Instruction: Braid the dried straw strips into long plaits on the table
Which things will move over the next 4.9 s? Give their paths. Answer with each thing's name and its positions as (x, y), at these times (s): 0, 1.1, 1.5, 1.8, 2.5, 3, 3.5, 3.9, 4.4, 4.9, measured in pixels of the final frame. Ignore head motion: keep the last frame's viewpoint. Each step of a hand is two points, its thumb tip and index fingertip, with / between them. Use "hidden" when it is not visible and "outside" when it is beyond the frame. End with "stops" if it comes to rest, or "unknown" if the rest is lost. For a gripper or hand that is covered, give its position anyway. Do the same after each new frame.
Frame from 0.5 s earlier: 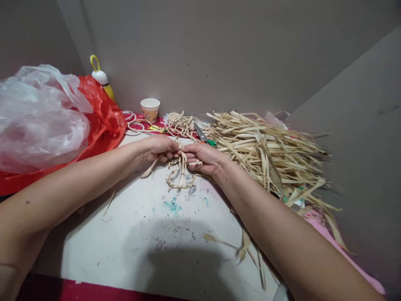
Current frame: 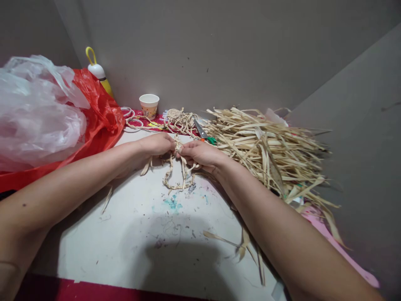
braided straw plait with loose ends: (177, 159) (177, 160) (171, 158) (177, 155) (177, 155) (175, 157) (179, 152) (177, 155) (176, 150) (173, 152)
left hand: (176, 150)/(177, 157) (181, 150)/(172, 145) (180, 146)/(175, 145) (181, 145)/(177, 144) (181, 148)/(179, 150) (175, 146)/(171, 150) unknown
right hand: (179, 154)/(179, 157) (179, 157)/(179, 164) (172, 162)/(183, 173) (184, 136)/(183, 142) (180, 147)/(189, 149) (177, 148)/(181, 151) (176, 147)/(188, 149) (176, 148)/(180, 150) (182, 147)/(191, 146) (177, 152)/(187, 151)

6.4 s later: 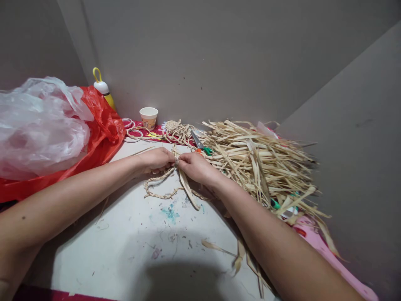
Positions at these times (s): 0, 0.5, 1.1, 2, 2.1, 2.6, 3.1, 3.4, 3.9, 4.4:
left hand: (178, 163)/(172, 164) (177, 162)/(172, 165) (176, 161)/(175, 162) (178, 164)/(178, 169) (176, 163)/(174, 169) (175, 170)/(175, 167) (180, 209)/(181, 213) (172, 148)/(166, 152) unknown
right hand: (178, 166)/(181, 169) (182, 164)/(185, 170) (176, 166)/(184, 179) (180, 162)/(187, 165) (179, 163)/(185, 166) (176, 161)/(187, 162) (177, 162)/(179, 164) (178, 160)/(181, 162) (179, 159)/(187, 160) (179, 163)/(181, 167)

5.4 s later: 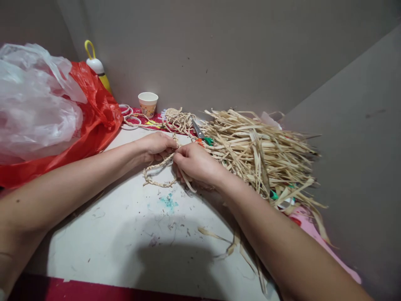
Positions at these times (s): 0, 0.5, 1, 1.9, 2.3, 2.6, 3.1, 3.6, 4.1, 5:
braided straw plait with loose ends: (170, 159) (168, 155) (174, 156) (176, 159) (180, 161) (176, 154) (180, 152) (173, 150) (176, 149) (179, 156)
left hand: (179, 149)/(172, 147) (177, 144)/(171, 142) (182, 146)/(176, 146) (177, 147)/(174, 154) (173, 161)/(172, 159) (177, 175)/(179, 174) (175, 155)/(168, 154) (135, 138)/(134, 134) (175, 121)/(177, 119) (181, 150)/(178, 156)
right hand: (178, 159)/(178, 168) (178, 159)/(187, 171) (175, 140)/(181, 153) (180, 150)/(183, 152) (178, 153)/(187, 151) (178, 154)/(181, 154) (183, 145)/(187, 147) (182, 149)/(186, 149) (181, 146)/(186, 147) (177, 152)/(181, 158)

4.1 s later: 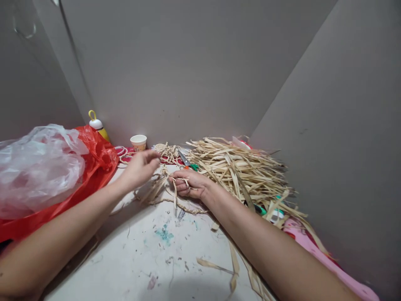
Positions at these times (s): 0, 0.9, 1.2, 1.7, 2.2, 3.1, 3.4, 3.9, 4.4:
braided straw plait with loose ends: (166, 182) (169, 188) (169, 189) (163, 193) (158, 197) (168, 193) (167, 192) (156, 203) (150, 209)
left hand: (160, 161)/(162, 159) (170, 183)/(169, 189) (170, 183)/(164, 186) (169, 184)/(162, 186) (170, 186)/(162, 186) (172, 186)/(168, 187) (171, 186)/(168, 189) (168, 188)/(167, 190) (171, 182)/(171, 187)
right hand: (170, 179)/(174, 180) (167, 185)/(171, 190) (172, 187)/(177, 190) (165, 191)/(167, 198) (161, 196)/(172, 207) (191, 84)/(196, 98) (236, 66)/(225, 80) (155, 95)/(150, 108) (116, 115)/(124, 127)

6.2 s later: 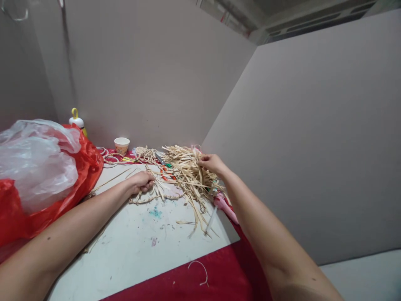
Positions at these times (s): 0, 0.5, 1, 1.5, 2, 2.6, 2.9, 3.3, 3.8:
right hand: (195, 161)/(197, 163) (212, 153)/(210, 155) (213, 175)/(204, 171) (208, 165)/(206, 164) (205, 167)/(207, 165) (200, 163)/(202, 166) (202, 159)/(203, 161) (205, 146)/(204, 150) (195, 152)/(199, 153)

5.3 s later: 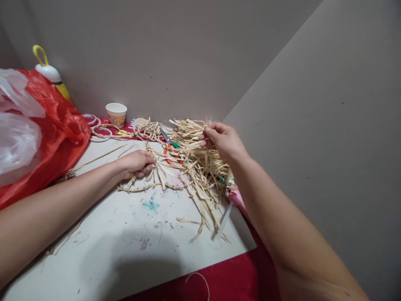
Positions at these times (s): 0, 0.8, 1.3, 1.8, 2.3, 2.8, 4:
single dried straw strip: (207, 146) (257, 118) (313, 86) (279, 105) (189, 184) (178, 178) (171, 183)
right hand: (202, 130)/(204, 135) (287, 90)/(297, 81) (350, 46)/(362, 45) (287, 69)/(295, 68) (169, 151)/(174, 151) (161, 159)/(168, 161) (159, 162)/(161, 170)

